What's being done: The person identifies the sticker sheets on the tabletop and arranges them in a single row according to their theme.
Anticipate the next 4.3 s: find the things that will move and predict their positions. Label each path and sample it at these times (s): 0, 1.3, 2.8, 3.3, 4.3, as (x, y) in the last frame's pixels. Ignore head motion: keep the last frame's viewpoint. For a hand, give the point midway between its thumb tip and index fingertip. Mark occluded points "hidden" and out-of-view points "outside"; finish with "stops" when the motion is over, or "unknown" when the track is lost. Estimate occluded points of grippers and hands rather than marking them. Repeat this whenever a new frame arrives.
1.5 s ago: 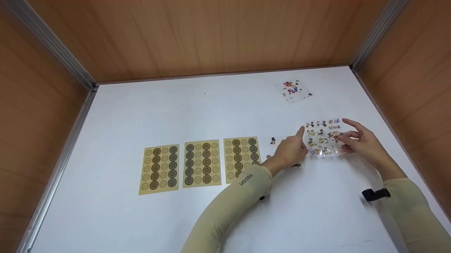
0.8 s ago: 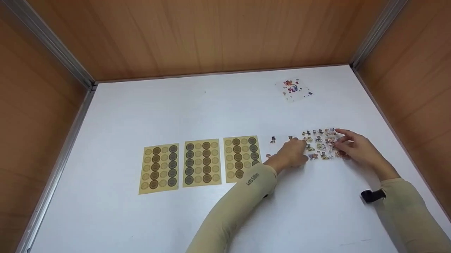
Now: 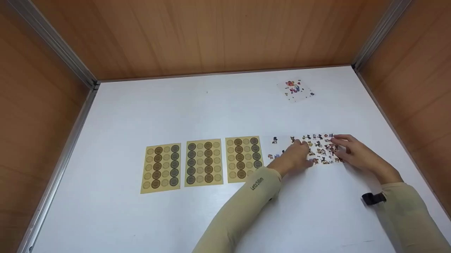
left hand: (307, 152) (308, 153) (307, 153) (308, 153) (305, 121)
right hand: (330, 147) (331, 148) (332, 147) (332, 142) (326, 122)

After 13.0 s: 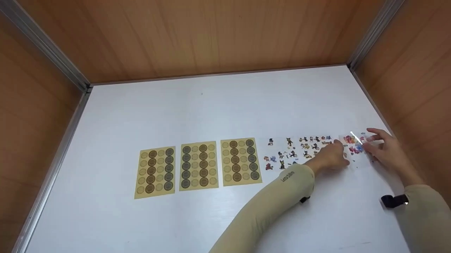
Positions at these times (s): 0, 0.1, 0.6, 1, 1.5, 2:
right hand: (361, 137) (360, 139) (351, 145) stops

